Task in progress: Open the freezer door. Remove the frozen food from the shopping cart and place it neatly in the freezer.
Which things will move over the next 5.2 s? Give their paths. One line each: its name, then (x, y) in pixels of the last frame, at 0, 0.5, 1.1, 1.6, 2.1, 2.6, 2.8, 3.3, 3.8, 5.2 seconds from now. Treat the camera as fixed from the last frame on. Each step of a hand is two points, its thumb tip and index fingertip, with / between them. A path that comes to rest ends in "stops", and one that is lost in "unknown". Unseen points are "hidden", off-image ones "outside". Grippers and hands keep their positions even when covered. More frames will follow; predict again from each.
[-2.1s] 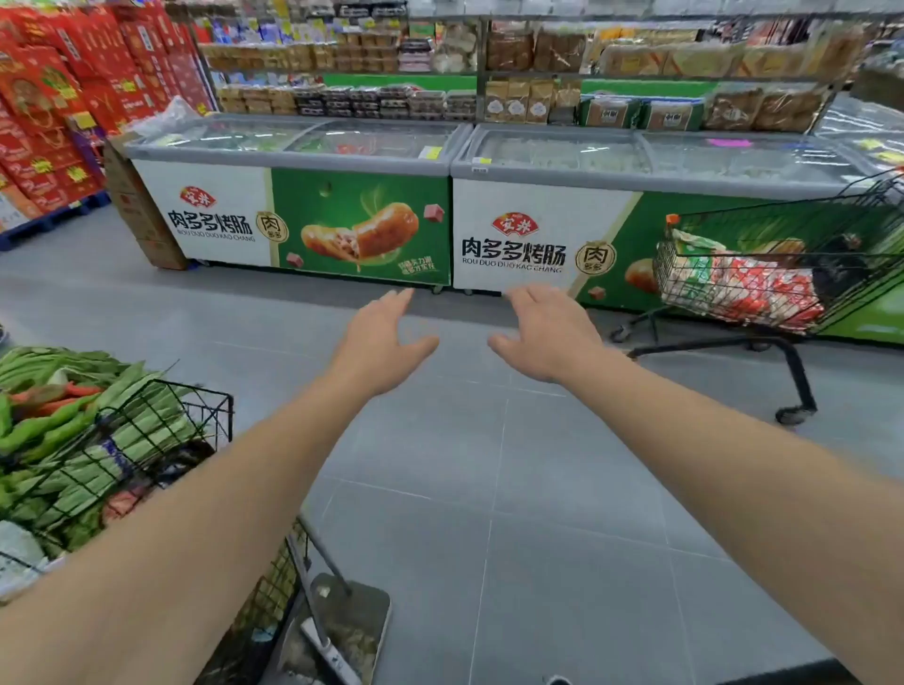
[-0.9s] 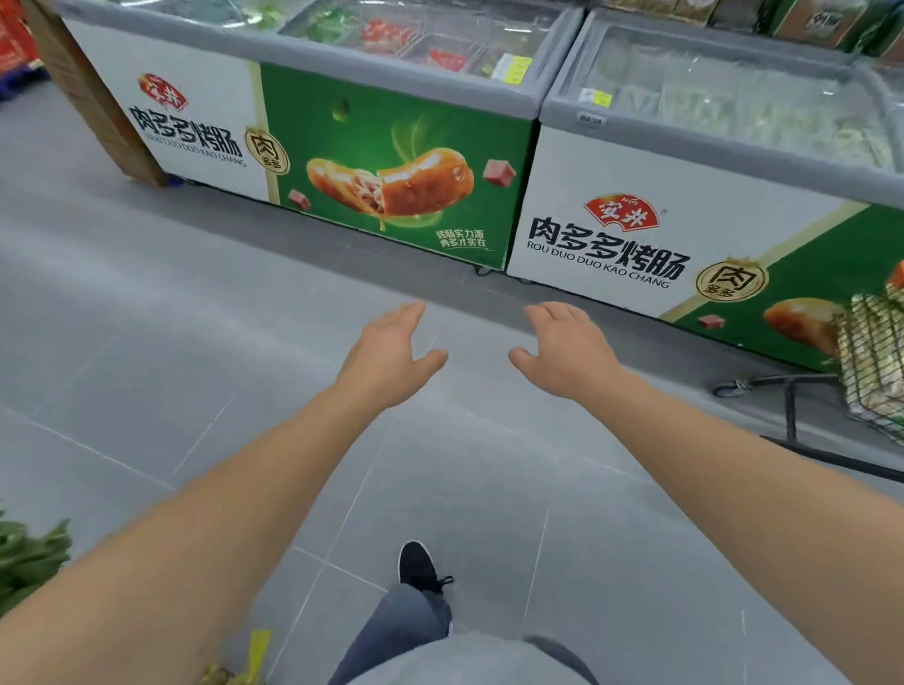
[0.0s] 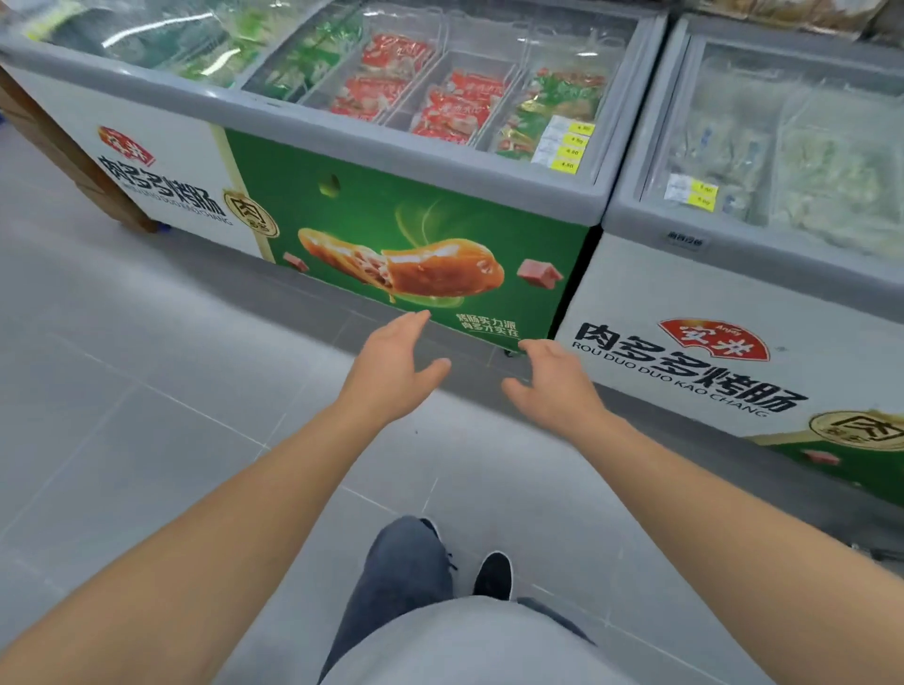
sliding glass freezer door: (452, 85) (452, 85) (452, 85) (498, 81) (496, 65) (448, 55) (429, 47) (389, 27) (333, 11) outside
left hand: (446, 355)/(423, 306) (460, 187)/(452, 158) (540, 113)/(542, 91) (603, 123)/(626, 119) (595, 108)/(618, 114) (544, 115)/(555, 117) (532, 105)/(535, 113) (471, 88)/(486, 93) (412, 80)/(431, 82) (273, 48)/(296, 46)
right hand: (508, 377)/(525, 341) (528, 192)/(552, 175) (587, 142)/(611, 132) (604, 148)/(604, 148) (606, 148)/(602, 148) (538, 138)/(549, 127) (517, 132)/(527, 121) (460, 117)/(474, 111) (403, 99)/(412, 100) (269, 73)/(277, 76)

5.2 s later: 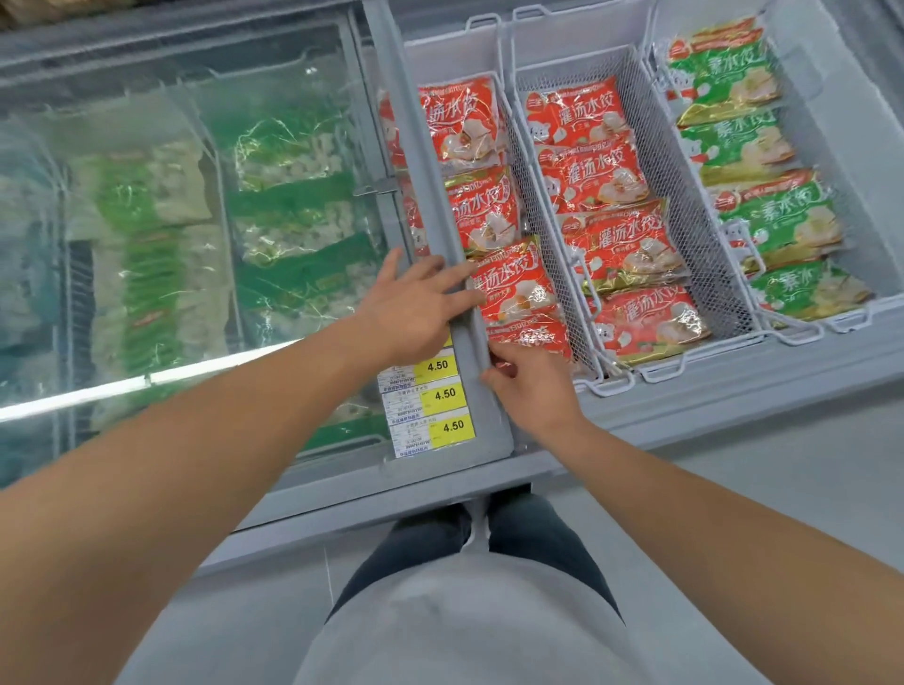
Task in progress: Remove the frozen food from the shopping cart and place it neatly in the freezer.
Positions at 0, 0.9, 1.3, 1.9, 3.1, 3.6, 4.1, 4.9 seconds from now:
sliding glass freezer door: (184, 261) (245, 226) stops
left hand: (452, 317)/(487, 285) (542, 377)/(537, 336) (822, 595)/(846, 535) outside outside outside outside outside
right hand: (486, 370)/(483, 357) (572, 419)/(580, 391) (863, 658)/outside outside outside outside outside outside

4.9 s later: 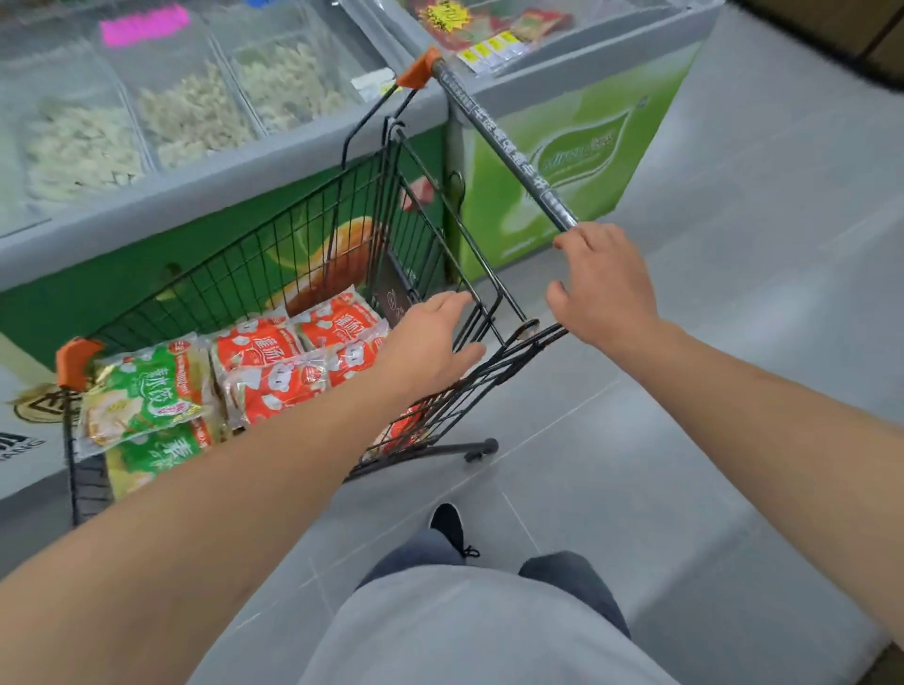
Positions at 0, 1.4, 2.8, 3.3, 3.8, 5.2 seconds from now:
black shopping cart with orange corners: (311, 332) (283, 350) (231, 465) (165, 572) outside outside
left hand: (480, 342)/(464, 289) (566, 199)/(524, 214) (550, 388)/(523, 401) (473, 522)/(438, 537) outside outside
right hand: (559, 280)/(563, 243) (523, 173)/(492, 165) (502, 305)/(475, 309) (420, 413)/(388, 414) (170, 563)/(144, 559) outside

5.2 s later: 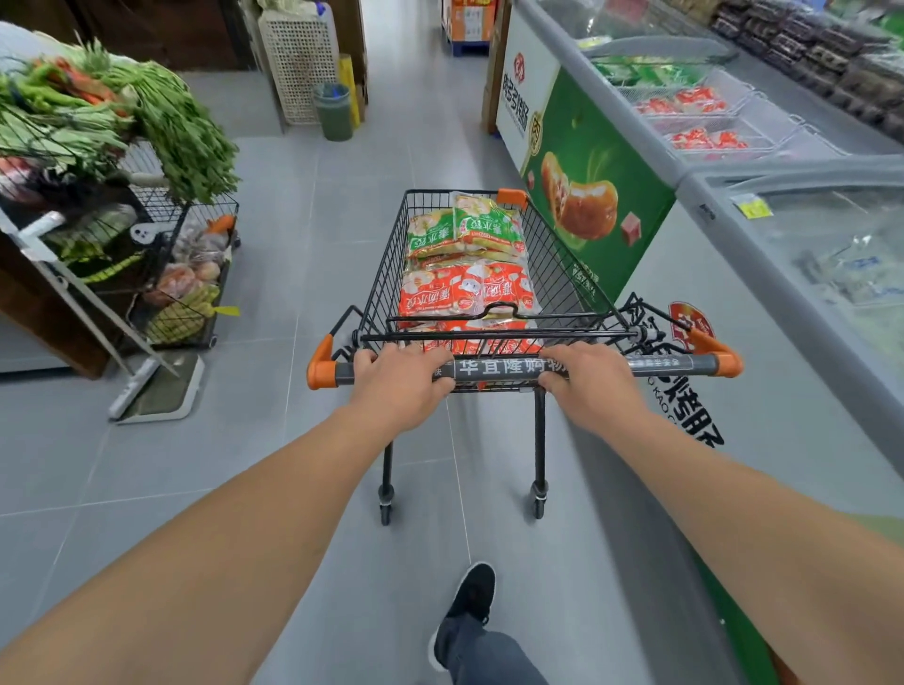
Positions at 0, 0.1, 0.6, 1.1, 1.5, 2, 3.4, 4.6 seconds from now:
black shopping cart with orange corners: (480, 290) (481, 274) (455, 221) (404, 181) (365, 158) (370, 150) (398, 130) (464, 106)
left hand: (450, 370)/(446, 354) (449, 348)/(446, 334) (397, 261)/(391, 259) (321, 201)/(307, 197) (335, 175)/(322, 167) (333, 162)/(321, 164) (391, 131)/(393, 137) (442, 105)/(440, 113)
right hand: (542, 369)/(544, 349) (537, 345)/(541, 330) (464, 269)/(476, 268) (400, 205)/(430, 223) (392, 175)/(391, 181) (404, 171)/(405, 166) (438, 152)/(443, 157) (469, 138)/(470, 149)

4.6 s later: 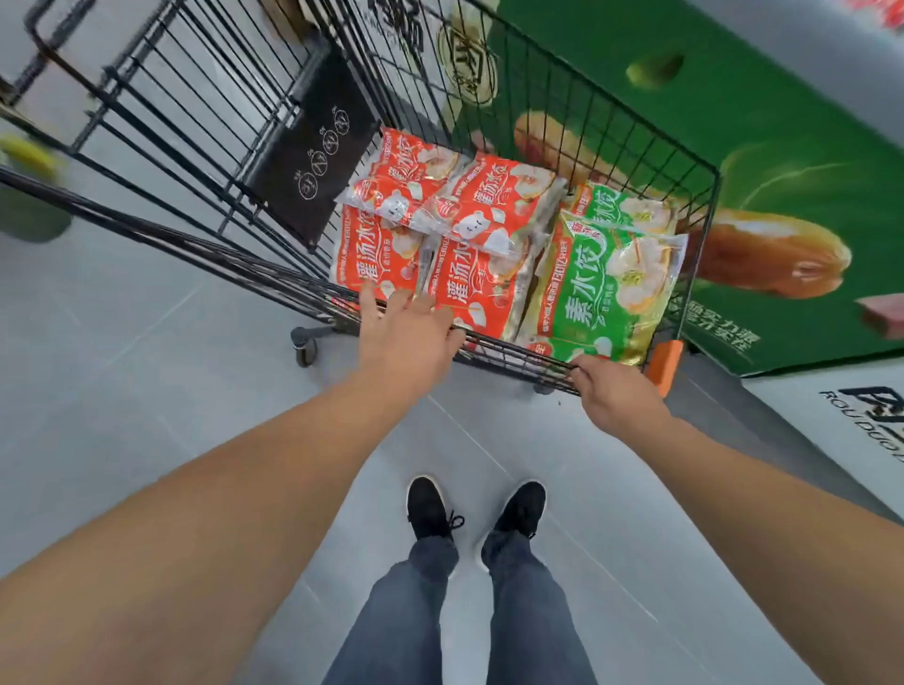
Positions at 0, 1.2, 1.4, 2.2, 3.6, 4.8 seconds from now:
black shopping cart with orange corners: (424, 205) (487, 129) (484, 127) (490, 172) stops
green dumpling bag: (605, 290) (605, 290) (605, 290) (584, 238) (601, 220) outside
left hand: (452, 322)/(439, 323) (490, 204)/(472, 221) (486, 196)/(468, 214) (580, 218)/(556, 202) (555, 239)/(560, 232) outside
right hand: (575, 366)/(578, 376) (571, 277)/(568, 294) (563, 271)/(561, 288) (678, 204)/(666, 207) (691, 152)/(685, 171) outside

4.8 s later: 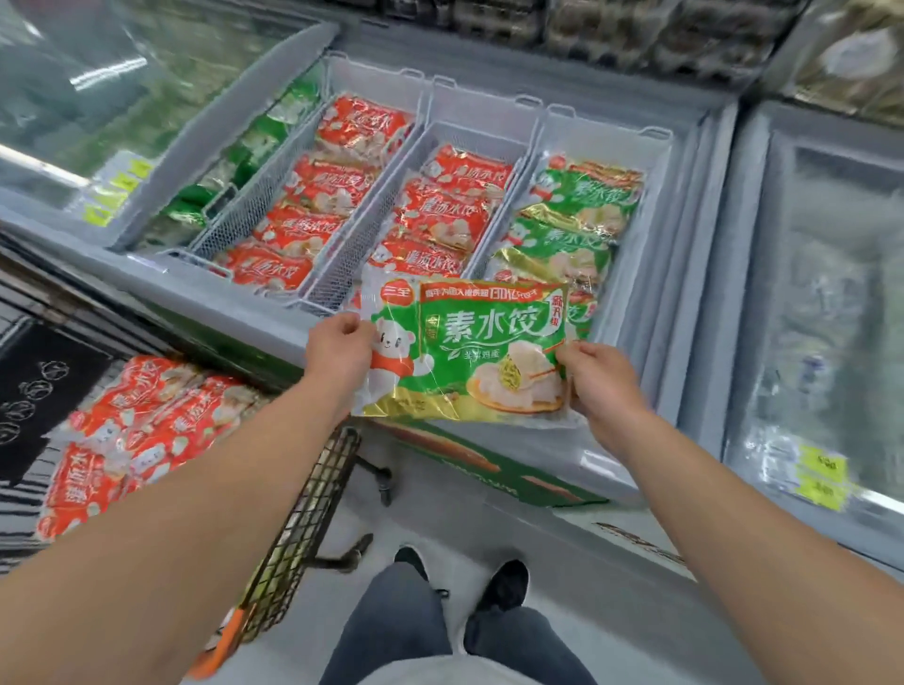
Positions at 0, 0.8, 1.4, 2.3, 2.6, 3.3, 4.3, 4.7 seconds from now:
green dumpling bag: (469, 347) (514, 328) (512, 354) (508, 341) stops
green dumpling bag: (265, 452) (265, 452) (265, 452) (265, 452) (265, 452) (249, 480) (227, 492) (215, 493)
left hand: (367, 327)/(374, 336) (455, 310)/(462, 309) (478, 360)/(493, 328) (338, 332)/(338, 325) (188, 460)/(183, 460) (206, 533)/(217, 546) (163, 555)/(175, 555) (134, 555)/(138, 551)
right hand: (554, 349)/(548, 367) (563, 346)/(557, 347) (522, 374)/(546, 351) (437, 329)/(435, 321) (283, 389)/(276, 375) (264, 468)/(266, 454) (247, 424)/(251, 437) (247, 436)/(241, 440)

